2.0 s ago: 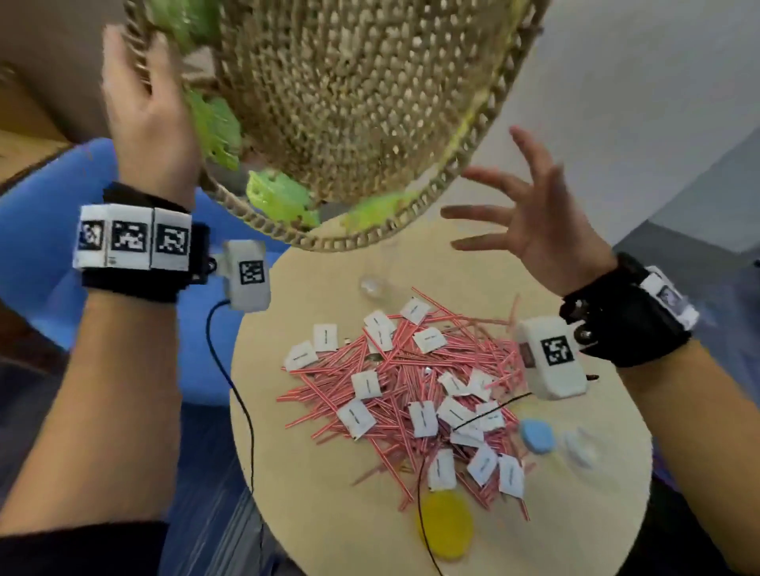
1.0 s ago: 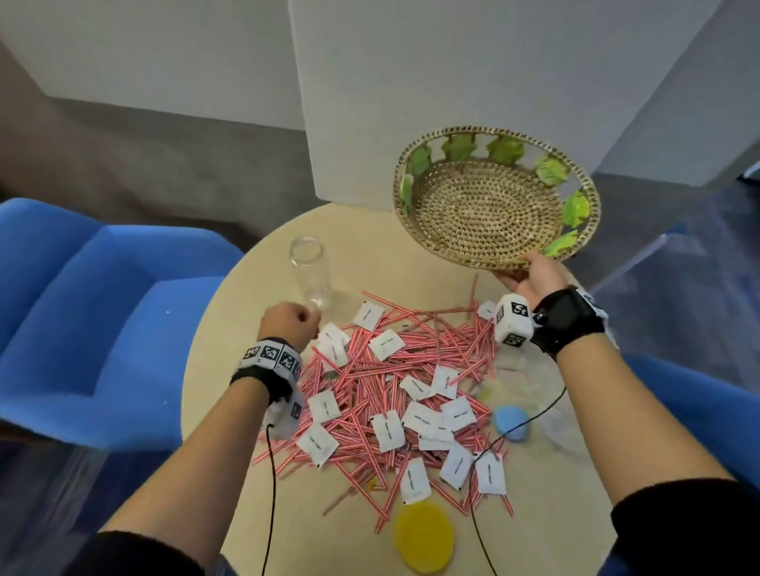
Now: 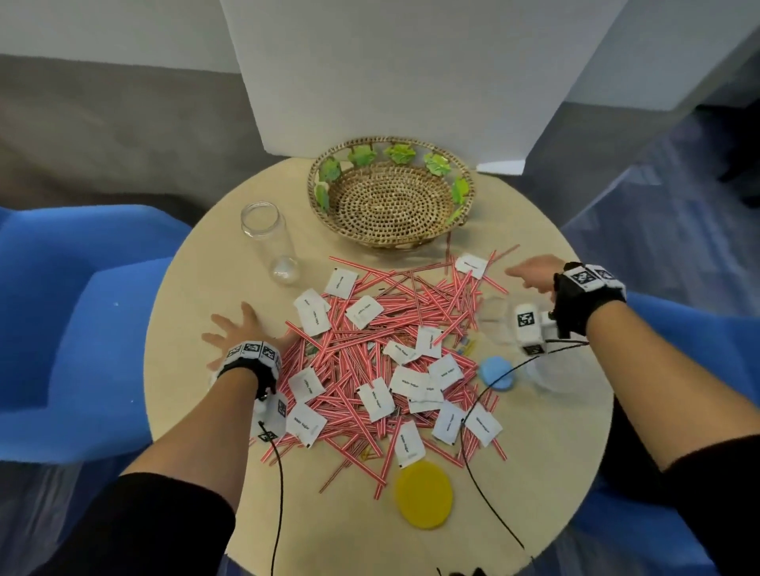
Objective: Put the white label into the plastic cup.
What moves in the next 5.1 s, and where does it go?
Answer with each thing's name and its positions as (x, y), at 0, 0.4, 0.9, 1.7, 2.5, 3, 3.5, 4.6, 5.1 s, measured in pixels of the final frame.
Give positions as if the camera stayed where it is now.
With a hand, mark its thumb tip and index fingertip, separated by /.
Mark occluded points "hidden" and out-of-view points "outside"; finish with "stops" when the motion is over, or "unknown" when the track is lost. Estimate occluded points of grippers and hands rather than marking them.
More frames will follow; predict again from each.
wide clear plastic cup: (549, 371) (541, 361) (399, 301) (383, 355) (376, 360) (372, 365) (359, 364) (361, 365) (310, 378)
white label: (482, 424) (482, 424) (482, 424) (484, 435) (482, 454) (465, 457) (457, 468) hidden hidden
left hand: (303, 331)/(246, 305) (283, 335)/(236, 311) (379, 278)/(386, 279) (372, 335)/(368, 331) (365, 342)/(363, 337) (360, 343)/(358, 341) (350, 345)/(345, 343) (348, 348)/(343, 344) (295, 364)/(290, 356)
right hand: (501, 266)/(516, 275) (538, 374)/(546, 345) (381, 334)/(404, 263) (483, 423)/(489, 414) (500, 437)/(479, 439) (473, 475)/(469, 466) (451, 457)/(464, 447) (436, 434)/(447, 430) (394, 460)/(399, 429)

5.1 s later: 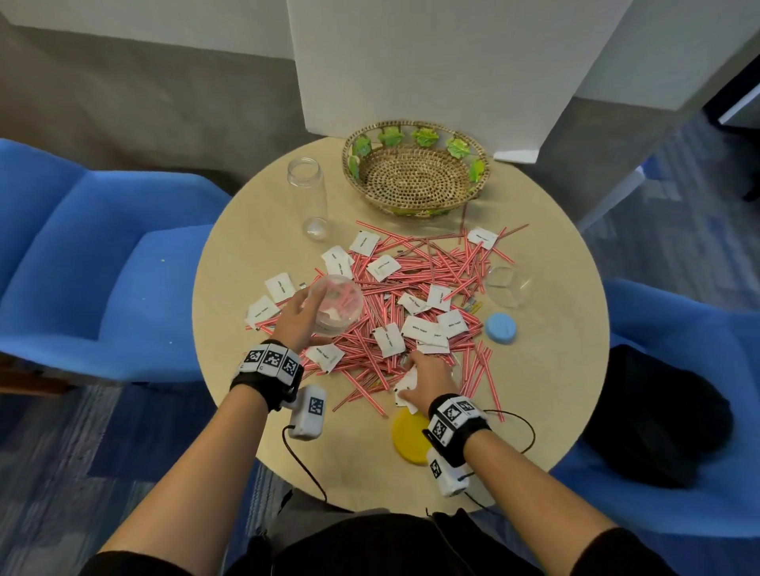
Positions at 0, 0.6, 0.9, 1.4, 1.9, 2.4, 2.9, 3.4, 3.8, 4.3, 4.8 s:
wide clear plastic cup: (336, 304) (353, 293) (364, 286) (372, 286) (365, 285) (384, 299) (369, 298) (345, 296) (342, 294) (364, 294) (370, 295)
white label: (406, 387) (428, 376) (440, 356) (425, 351) (428, 331) hidden hidden hidden hidden hidden hidden
white label: (420, 329) (420, 329) (420, 329) (417, 327) (430, 313) (396, 288) hidden hidden hidden hidden hidden
white label: (389, 340) (389, 340) (389, 340) (389, 340) (389, 340) (389, 340) (389, 340) (389, 340) (377, 335) (426, 343) (453, 320)
left hand: (325, 287)/(319, 288) (342, 274)/(341, 278) (353, 263)/(351, 272) (362, 265)/(360, 274) (357, 259)/(355, 272) (372, 277)/(374, 274) (361, 274)/(364, 273) (332, 273)/(335, 276) (326, 277)/(324, 278) (354, 270)/(351, 277) (363, 272)/(354, 278)
right hand: (401, 391)/(407, 366) (419, 372)/(425, 328) (434, 342)/(436, 336) (422, 343)/(426, 314) (424, 329)/(428, 324) (408, 276)/(405, 267) (388, 285)/(387, 284) (397, 281)/(391, 278) (371, 332)/(390, 337) (422, 354)/(432, 331) (445, 331)/(466, 314)

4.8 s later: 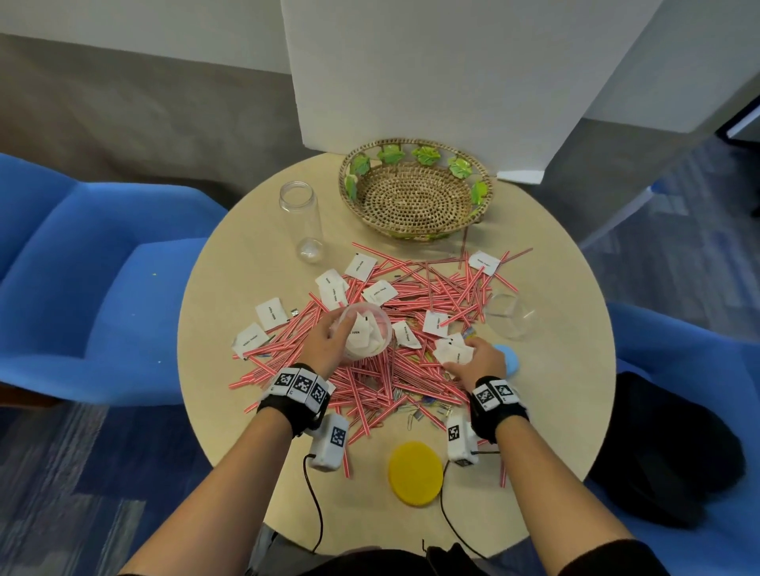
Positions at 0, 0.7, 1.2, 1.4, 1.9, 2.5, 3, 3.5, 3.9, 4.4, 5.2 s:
wide clear plastic cup: (363, 330) (349, 311) (342, 312) (345, 314) (339, 311) (340, 312) (332, 304) (346, 306) (337, 310) (356, 335) (356, 341)
white label: (451, 350) (429, 316) (418, 303) (423, 310) (436, 324) (443, 315) (421, 285) (428, 289) (399, 341) (395, 320) hidden
white label: (436, 323) (434, 305) (428, 299) (426, 297) (421, 291) (421, 291) (421, 283) hidden hidden hidden hidden
left hand: (356, 308)/(347, 308) (339, 291)/(334, 294) (330, 292)/(325, 293) (332, 294)/(327, 294) (327, 292)/(321, 293) (328, 293)/(322, 294) (321, 287)/(316, 289) (334, 286)/(330, 288) (324, 291)/(319, 294) (346, 310)/(340, 312) (357, 313)/(360, 313)
right hand: (443, 365)/(465, 346) (423, 329)/(445, 329) (410, 316)/(430, 320) (413, 322)/(429, 312) (421, 339)/(432, 320) (427, 324)/(453, 305) (417, 292)/(429, 285) (424, 286)/(432, 283) (402, 344)/(413, 347) (394, 302)/(404, 298) (364, 340)/(358, 341)

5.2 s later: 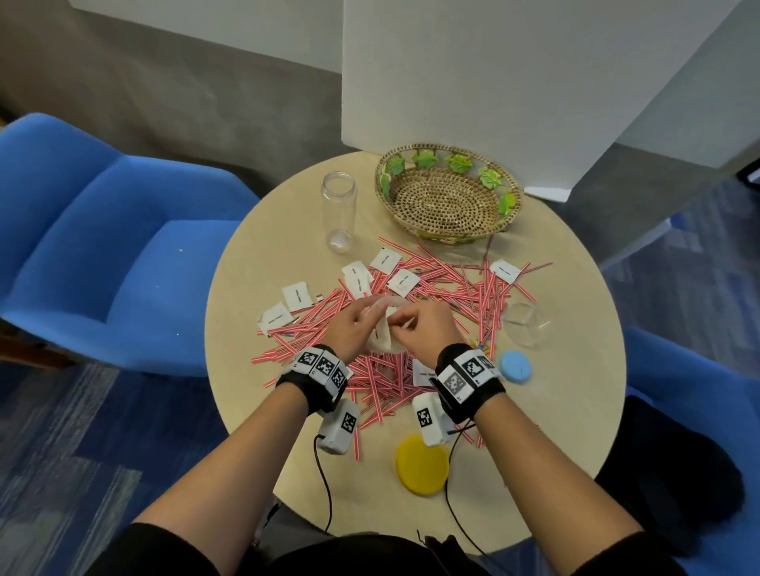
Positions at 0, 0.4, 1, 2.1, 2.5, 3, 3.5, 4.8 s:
wide clear plastic cup: (382, 327) (354, 324) (286, 318) (234, 281) (230, 284) (239, 283) (250, 280) (269, 293)
white label: (336, 371) (336, 371) (336, 371) (331, 333) hidden hidden hidden hidden
white label: (275, 318) (275, 318) (275, 318) (275, 318) (272, 321) (277, 319) (303, 286) (334, 313)
white label: (297, 296) (297, 296) (297, 296) (297, 296) (297, 296) (297, 296) (308, 282) (333, 306)
left hand: (388, 299)/(387, 302) (345, 305)/(344, 306) (260, 302)/(272, 305) (207, 265)/(221, 268) (203, 268)/(218, 272) (214, 265)/(229, 270) (225, 263)/(236, 265) (243, 278)/(253, 279)
right hand: (390, 326)/(384, 326) (427, 370)/(422, 354) (335, 361)/(348, 361) (312, 337)/(323, 317) (276, 331)/(271, 308) (284, 323)/(281, 305) (286, 285)/(307, 263) (322, 292)/(333, 290)

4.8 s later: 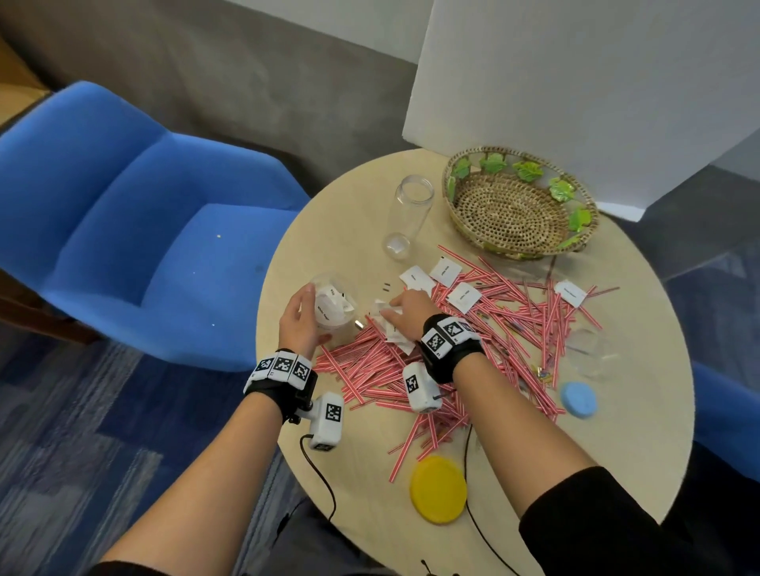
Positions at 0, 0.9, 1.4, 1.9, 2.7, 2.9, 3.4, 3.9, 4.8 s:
wide clear plastic cup: (332, 303) (454, 366) (459, 354) (423, 304) (378, 281) (380, 282) (387, 283) (422, 290) (503, 337)
white label: (394, 327) (472, 341) hidden hidden hidden hidden hidden hidden hidden
white label: (391, 318) (460, 326) (458, 323) hidden hidden hidden hidden hidden hidden
white label: (417, 280) (417, 280) (417, 280) (417, 280) (417, 280) (419, 284) (418, 277) (464, 293) (518, 328)
white label: (463, 297) (463, 297) (463, 297) (463, 297) (463, 297) (464, 296) (467, 293) (469, 290) (530, 325)
left hand: (309, 286)/(315, 285) (442, 333)/(449, 336) (453, 324)/(457, 318) (411, 282)/(415, 282) (361, 268)/(355, 266) (366, 267)/(358, 269) (376, 266)/(367, 267) (413, 269)/(405, 268) (498, 311)/(487, 311)
right hand: (386, 305)/(394, 302) (468, 340)/(479, 343) (473, 337)/(479, 313) (440, 292)/(438, 298) (445, 270)/(459, 249) (421, 291)/(428, 267) (418, 288)/(421, 269) (463, 303)/(479, 284) (518, 343)/(529, 338)

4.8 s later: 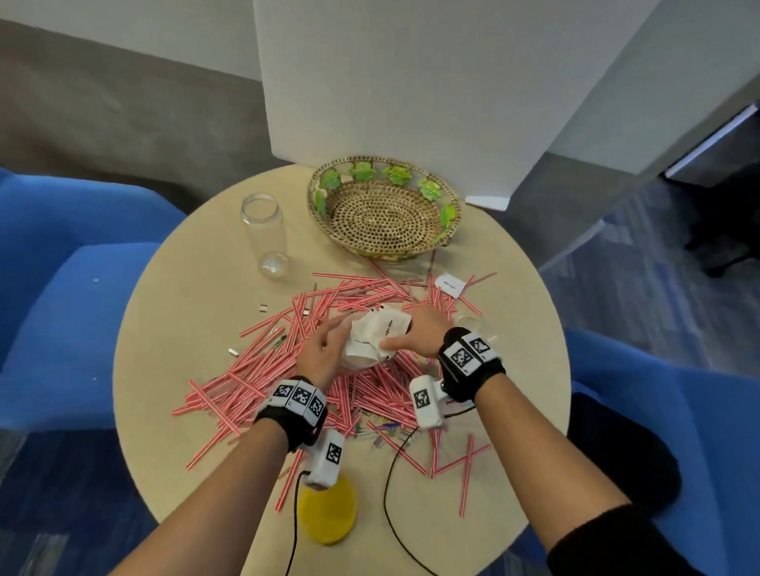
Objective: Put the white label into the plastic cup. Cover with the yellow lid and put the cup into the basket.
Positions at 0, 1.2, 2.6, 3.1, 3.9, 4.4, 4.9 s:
wide clear plastic cup: (366, 341) (381, 333) (367, 339) (367, 368) (282, 376) (311, 382) (313, 389)
yellow lid: (327, 509) (327, 509) (327, 509) (327, 509) (322, 517) (345, 377) (336, 375)
white label: (449, 285) (449, 285) (376, 326) hidden hidden hidden hidden
left hand: (352, 316)/(352, 317) (371, 315)/(365, 314) (360, 321)/(360, 317) (353, 344)/(361, 347) (260, 362)/(262, 354) (298, 356)/(311, 351) (323, 350)/(337, 353)
right hand: (380, 344)/(392, 337) (394, 317)/(389, 316) (366, 343)/(370, 339) (381, 354)/(371, 351) (336, 564)/(300, 499) (328, 422)/(331, 347) (332, 426)/(304, 349)

